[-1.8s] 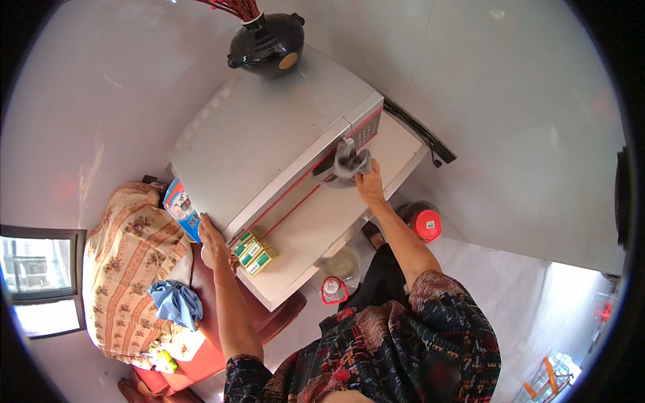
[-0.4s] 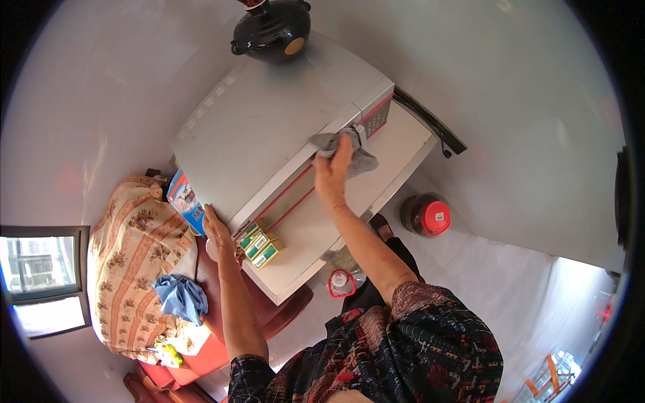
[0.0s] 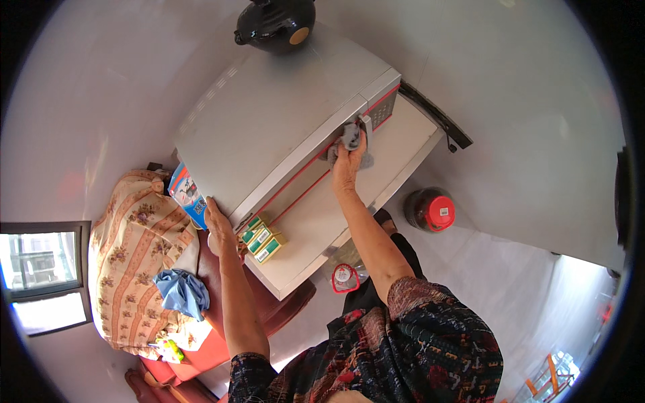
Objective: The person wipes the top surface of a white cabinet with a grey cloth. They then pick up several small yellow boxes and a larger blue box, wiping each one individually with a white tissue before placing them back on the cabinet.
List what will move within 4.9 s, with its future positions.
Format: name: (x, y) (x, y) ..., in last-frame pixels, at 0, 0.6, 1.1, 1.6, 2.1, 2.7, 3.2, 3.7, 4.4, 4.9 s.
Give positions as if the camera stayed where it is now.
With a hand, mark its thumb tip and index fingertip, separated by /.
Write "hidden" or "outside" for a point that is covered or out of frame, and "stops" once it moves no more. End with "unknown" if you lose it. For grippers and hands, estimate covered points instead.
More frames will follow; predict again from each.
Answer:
grey cloth: (351, 141) (295, 202) (294, 173) (326, 188) (284, 204) (265, 194) (309, 196) (332, 167) (274, 158) (335, 176)
left hand: (208, 199)/(216, 197) (210, 195)/(225, 204) (212, 193)/(223, 199) (210, 199)/(222, 205) (213, 196)/(223, 198) (237, 238)/(250, 232) (307, 284)/(312, 281) (320, 300)/(324, 297) (323, 316)/(326, 313) (334, 321)/(336, 318)
right hand: (340, 144)/(358, 129) (304, 182)/(300, 179) (286, 187)/(310, 162) (331, 169)/(332, 160) (298, 184)/(296, 173) (265, 219)/(247, 226) (303, 203)/(291, 208) (332, 192)/(317, 193) (288, 172)/(265, 160) (335, 180)/(325, 164)

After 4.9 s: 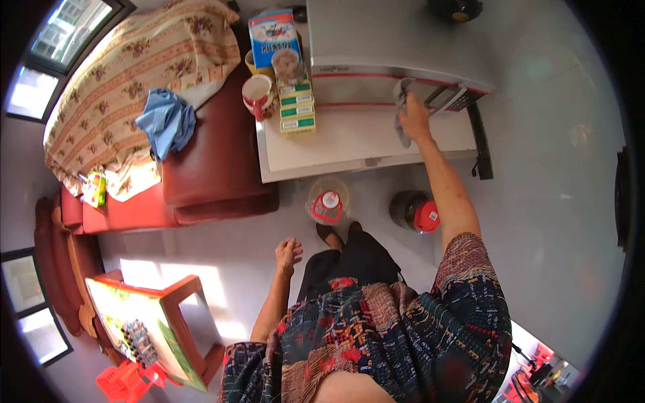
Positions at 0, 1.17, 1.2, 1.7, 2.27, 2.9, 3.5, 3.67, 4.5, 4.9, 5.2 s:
grey cloth: (403, 109) (323, 230) (325, 230) (358, 250) (390, 275) (395, 264) (347, 226) (345, 235) (337, 249) (334, 231) (335, 229)
clear plastic jug with red cap: (329, 200) (332, 195) (334, 195) (363, 227) (388, 253) stops
left hand: (294, 239)/(295, 239) (264, 236)/(264, 239) (264, 237)/(264, 239) (269, 245)/(268, 245) (279, 230)/(275, 231) (284, 195)/(282, 195) (274, 152)/(267, 146) (274, 141)/(261, 133) (264, 115)/(261, 114) stops
right hand: (401, 112)/(403, 95) (317, 221)/(325, 217) (319, 221)/(326, 217) (363, 238)/(365, 237) (395, 269)/(397, 264) (405, 257)/(410, 253) (362, 214)/(365, 212) (364, 223)/(364, 221) (356, 244)/(353, 243) (353, 232)/(351, 231) (352, 235)/(348, 231)

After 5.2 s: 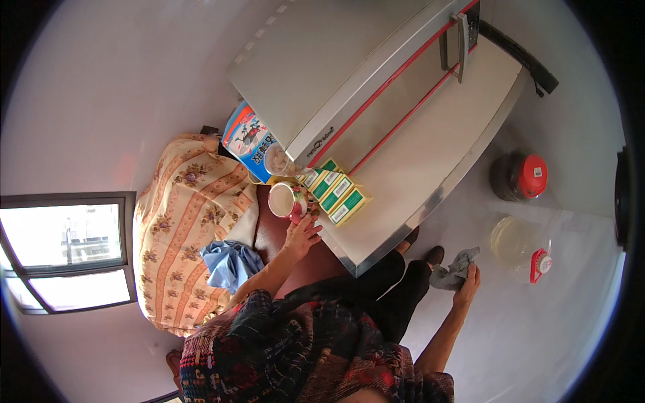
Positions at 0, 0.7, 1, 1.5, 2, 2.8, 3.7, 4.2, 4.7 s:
grey cloth: (453, 270) (425, 267) (406, 261) (394, 262) (384, 246) (425, 196) (492, 148) (400, 180) (357, 185)
small yellow and green box: (349, 207) (349, 207) (349, 207) (356, 209) (360, 210) (389, 210) (465, 232) (401, 232) (372, 221)
left hand: (309, 216)/(310, 214) (329, 244)/(323, 236) (350, 226)/(339, 203) (355, 227)/(350, 206) (362, 227)/(354, 208) (383, 224)/(384, 203) (438, 218)/(458, 186) (419, 254)/(413, 200) (396, 242)/(369, 163)
right hand: (473, 265)/(467, 262) (447, 259)/(443, 254) (430, 251)/(425, 246) (412, 256)/(412, 251) (393, 240)/(401, 232) (426, 181)/(433, 169) (484, 179)/(504, 149) (416, 204)/(419, 174) (372, 205)/(379, 184)

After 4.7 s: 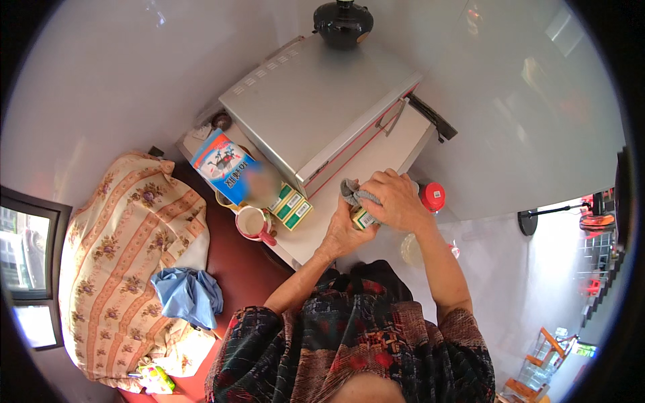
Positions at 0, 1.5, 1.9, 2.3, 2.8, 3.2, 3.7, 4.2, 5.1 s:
grey cloth: (356, 193) (356, 179) (365, 199) (374, 202) (356, 208) (328, 221) (347, 183) (332, 229) (336, 199)
small yellow and green box: (364, 215) (333, 185) (321, 199) (312, 198) (329, 188) (305, 177) (314, 184) (309, 179) (337, 188)
left hand: (376, 226)/(357, 183) (320, 195)/(322, 172) (291, 198)/(308, 183) (283, 196)/(294, 191) (299, 187)/(306, 184) (277, 186)/(306, 174) (285, 188)/(309, 172) (282, 185)/(296, 178) (339, 206)/(320, 192)
right hand: (367, 204)/(367, 193) (358, 182)/(365, 164) (354, 187)/(340, 167) (371, 204)/(360, 183) (375, 168)/(347, 163) (322, 224)/(329, 194) (345, 177)/(355, 150) (330, 237)/(326, 207) (350, 212)/(329, 196)

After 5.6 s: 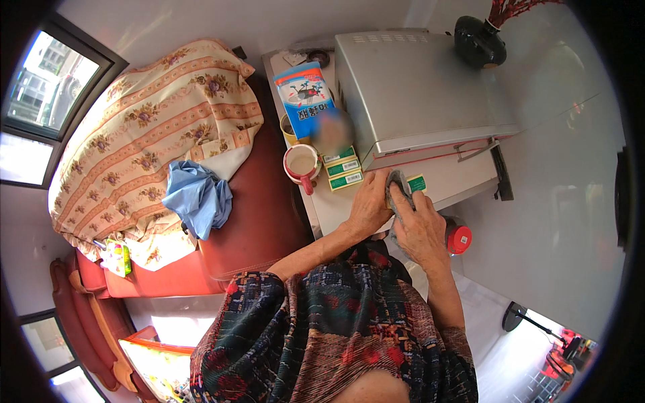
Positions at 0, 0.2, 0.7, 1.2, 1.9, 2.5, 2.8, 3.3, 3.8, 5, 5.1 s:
grey cloth: (398, 191) (412, 194) (411, 225) (382, 207) (397, 233) (419, 200) (407, 246) (418, 218) (429, 183) (455, 171) (457, 169)
small yellow and green box: (408, 188) (401, 196) (388, 171) (392, 165) (390, 196) (389, 228) (397, 208) (417, 158) (431, 133) (459, 81) (460, 75)
left hand: (398, 199)/(392, 172) (402, 205)/(396, 173) (391, 175)/(375, 158) (370, 156)/(367, 154) (361, 157)/(384, 156) (386, 193)/(402, 172) (388, 175)/(395, 156) (390, 137)/(395, 134) (409, 127)/(408, 118) (452, 90)/(439, 75) (453, 85)/(441, 70)
right hand: (403, 219)/(396, 186) (417, 214)/(414, 179) (413, 217)/(418, 192) (380, 226)/(377, 202) (404, 197)/(394, 184) (409, 215)/(397, 192) (404, 208)/(400, 190) (409, 214)/(406, 202) (415, 198)/(411, 188) (445, 188)/(451, 173) (448, 184)/(454, 172)

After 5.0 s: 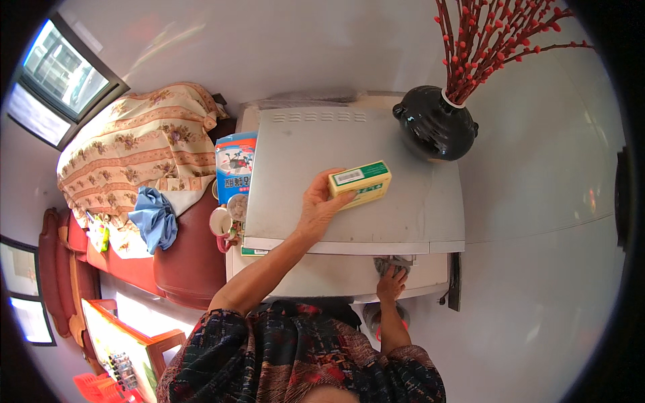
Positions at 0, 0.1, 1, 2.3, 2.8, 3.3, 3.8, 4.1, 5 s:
small yellow and green box: (360, 184) (368, 175) (371, 129) (370, 122) stops
small yellow and green box: hidden hidden hidden (251, 251) (251, 251) (255, 267) (193, 284) (176, 283) (164, 267)
white tissue: hidden hidden hidden (368, 306) (349, 317) (343, 339) (218, 277) (222, 276) (204, 257)
left hand: (353, 194)/(345, 171) (361, 186)/(353, 164) (366, 139)/(360, 115) (239, 242)/(230, 239) (258, 259)/(253, 243) (267, 273)/(262, 266) (222, 289)/(231, 257) (211, 290)/(215, 248) (208, 289)/(211, 232)
right hand: (384, 278)/(394, 264) (389, 274)/(399, 264) (370, 320)/(370, 315) (377, 290)/(372, 293) (344, 321)/(343, 314) (339, 343)/(342, 330) (223, 282)/(221, 259) (226, 282)/(207, 264) (210, 269)/(191, 251)

